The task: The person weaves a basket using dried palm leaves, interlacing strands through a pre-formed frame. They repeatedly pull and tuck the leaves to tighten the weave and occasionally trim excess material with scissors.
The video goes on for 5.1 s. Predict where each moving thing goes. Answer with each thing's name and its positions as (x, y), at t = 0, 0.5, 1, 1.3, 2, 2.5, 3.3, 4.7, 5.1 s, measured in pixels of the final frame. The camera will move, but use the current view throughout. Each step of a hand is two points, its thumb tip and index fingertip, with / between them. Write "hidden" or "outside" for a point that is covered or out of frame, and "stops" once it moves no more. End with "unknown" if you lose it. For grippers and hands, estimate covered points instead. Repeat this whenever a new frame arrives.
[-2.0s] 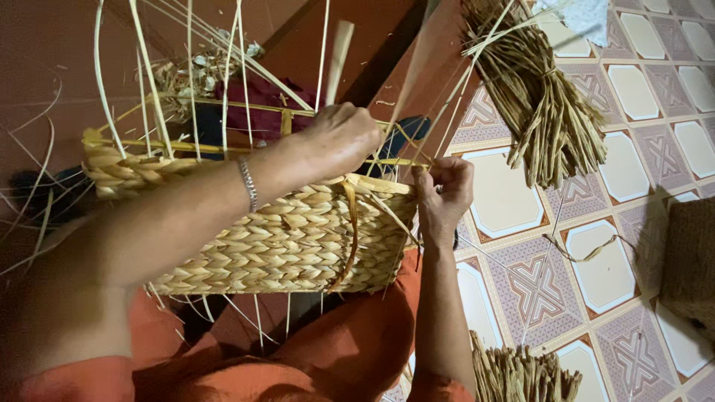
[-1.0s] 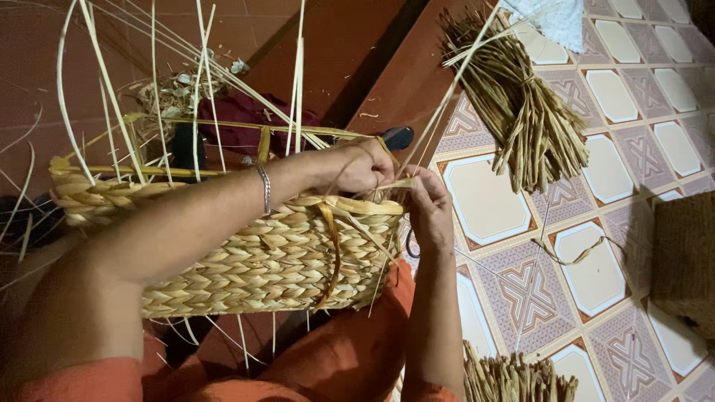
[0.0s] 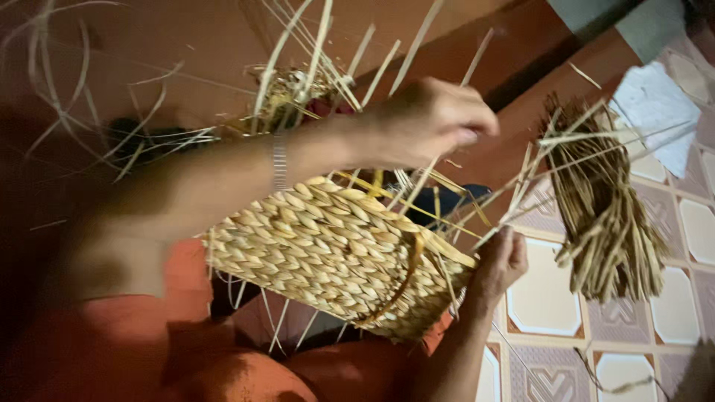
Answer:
woven basket with upright ribs: (335, 251) (340, 251) (341, 253) (343, 251) (347, 246) (340, 236) (328, 241) (319, 236) (321, 238)
left hand: (471, 137)/(482, 133) (358, 174)/(370, 185) (377, 186)/(380, 191) (385, 194)/(383, 191) (288, 132)/(291, 132) (275, 131)/(269, 136) (265, 134)/(257, 134) (417, 210)/(427, 197) (421, 203)/(435, 198)
right hand: (509, 230)/(496, 238) (523, 234)/(508, 248) (520, 237)/(504, 253) (518, 236)/(501, 249) (521, 231)/(506, 245) (528, 230)/(512, 240) (517, 239)/(500, 252) (527, 296)/(543, 297) (436, 276)/(456, 254)

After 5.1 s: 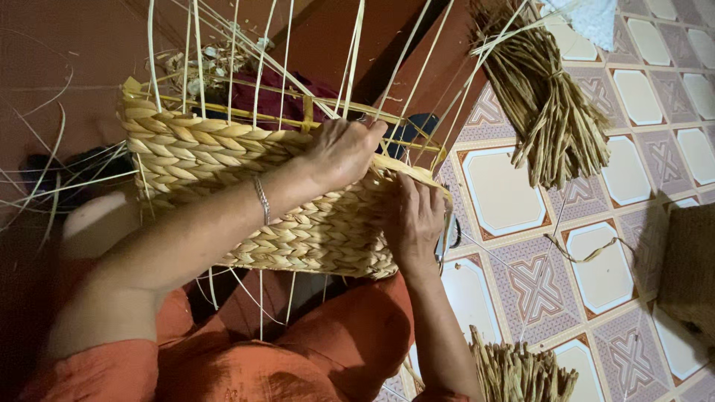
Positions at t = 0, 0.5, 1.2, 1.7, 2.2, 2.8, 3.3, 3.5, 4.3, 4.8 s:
woven basket with upright ribs: (274, 195) (269, 192) (268, 192) (268, 196) (295, 225) (292, 225) (299, 229) (290, 226) (260, 194) (269, 193)
dried palm leaf strand: hidden hidden hidden hidden hidden hidden hidden hidden (501, 276) (463, 186)
left hand: (364, 132)/(377, 123) (362, 170)/(387, 154) (380, 150)/(379, 149) (378, 138)/(376, 138) (347, 145)/(346, 142) (318, 152)/(319, 149) (337, 161)/(337, 154) (337, 159)/(338, 153) (355, 152)/(358, 158) (354, 172)/(353, 174)
right hand: (395, 196)/(405, 166) (417, 174)/(419, 162) (416, 162)/(418, 162) (429, 177)/(435, 178) (492, 321)/(493, 321) (502, 383)/(515, 387) (493, 379)/(512, 374) (495, 376)/(511, 376) (447, 211)/(457, 192) (374, 162)/(385, 157)

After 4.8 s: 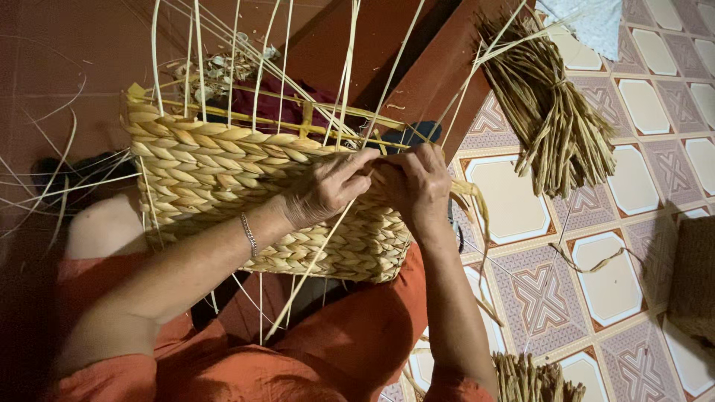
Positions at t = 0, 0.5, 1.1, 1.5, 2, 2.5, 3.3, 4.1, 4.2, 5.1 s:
dried palm leaf strand: (467, 190) (474, 201) (456, 187) (545, 195) (487, 183) (432, 193) (448, 185) (440, 209) (442, 204) (443, 227)
left hand: (358, 176)/(357, 177) (369, 137)/(378, 118) (374, 178)/(411, 149) (388, 161)/(397, 164) (412, 160)/(408, 155) (390, 165)/(388, 162) (400, 148)/(412, 152) (417, 169)/(410, 171) (417, 159)/(417, 162) (409, 140)/(420, 105)
right hand: (378, 166)/(389, 161) (394, 192)/(411, 181) (440, 189)/(444, 186) (445, 145)/(450, 140) (483, 178)/(485, 176) (409, 168)/(429, 167) (437, 217)/(441, 212) (460, 165)/(464, 161) (462, 169)/(465, 166) (446, 177)/(460, 169)

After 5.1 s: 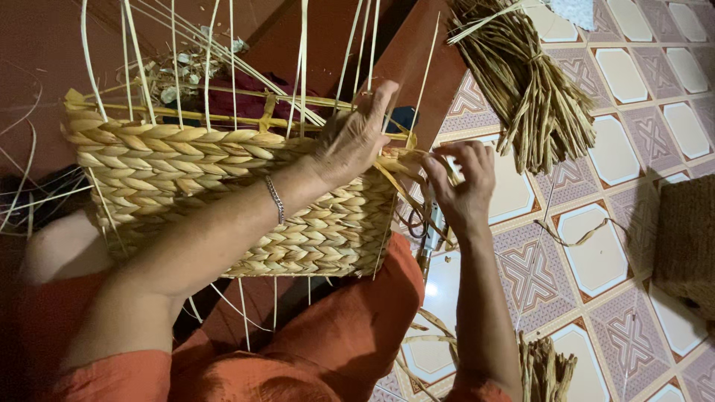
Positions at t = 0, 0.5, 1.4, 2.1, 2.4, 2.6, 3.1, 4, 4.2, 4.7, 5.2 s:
left hand: (381, 125)/(388, 88) (381, 164)/(390, 158) (393, 140)/(386, 130) (396, 141)/(395, 136) (382, 155)/(391, 139) (377, 163)/(386, 140) (384, 167)/(382, 160) (175, 195)/(188, 189) (161, 200)/(175, 191) (170, 200)/(184, 196) (179, 202)/(198, 197)
right hand: (422, 160)/(435, 152) (428, 185)/(425, 170) (411, 137)/(411, 137) (407, 155)/(410, 147) (400, 153)/(394, 153) (401, 153)/(396, 141) (403, 149)/(399, 145) (454, 135)/(444, 137) (446, 155)/(451, 134) (524, 167)/(495, 154) (438, 146)/(439, 141)

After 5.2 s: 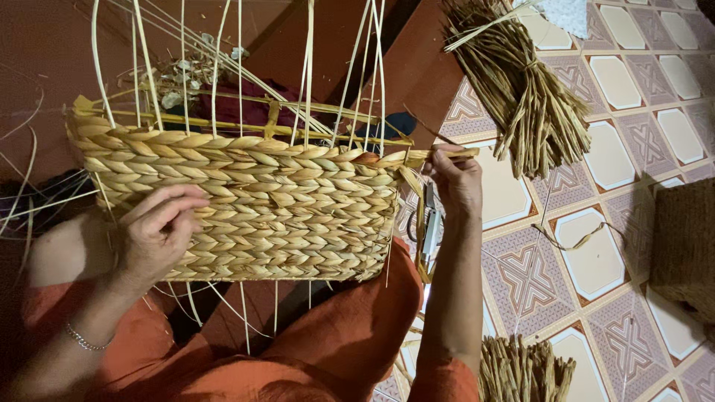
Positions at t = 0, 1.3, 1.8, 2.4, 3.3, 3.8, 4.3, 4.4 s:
woven basket with upright ribs: (240, 201) (241, 210) (266, 220) (235, 210) (228, 202) stops
dried palm leaf strand: hidden hidden hidden (474, 209) (417, 152) (413, 162) (419, 150) (415, 148)
left hand: (183, 209)/(202, 204) (294, 234)/(302, 232) (275, 249)/(285, 245) (345, 191)/(356, 190) (374, 159)/(385, 125) (379, 159)/(394, 128) stops
right hand: (437, 154)/(438, 149) (504, 256)/(498, 251) (464, 346)/(470, 346) (483, 217)/(485, 210) (409, 155)/(408, 153) (416, 168)/(415, 146) (431, 146)/(417, 146) (442, 147)/(417, 133)

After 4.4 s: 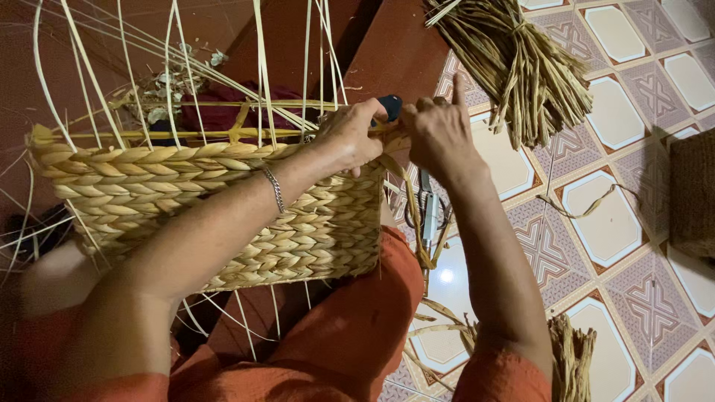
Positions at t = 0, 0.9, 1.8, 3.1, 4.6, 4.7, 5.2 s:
dried palm leaf strand: (400, 130) (433, 212) (334, 240) (326, 243) stops
left hand: (367, 149)/(378, 115) (399, 144)/(394, 151) (372, 153)/(378, 141) (359, 202)/(377, 188) (354, 143)/(362, 117) (359, 144)/(364, 126) (367, 119)/(382, 112)
right hand: (429, 125)/(401, 114) (405, 201)/(412, 169) (410, 177)/(404, 178) (395, 124)/(386, 130) (390, 133)/(378, 123) (390, 134)/(380, 123) (394, 134)/(383, 127)

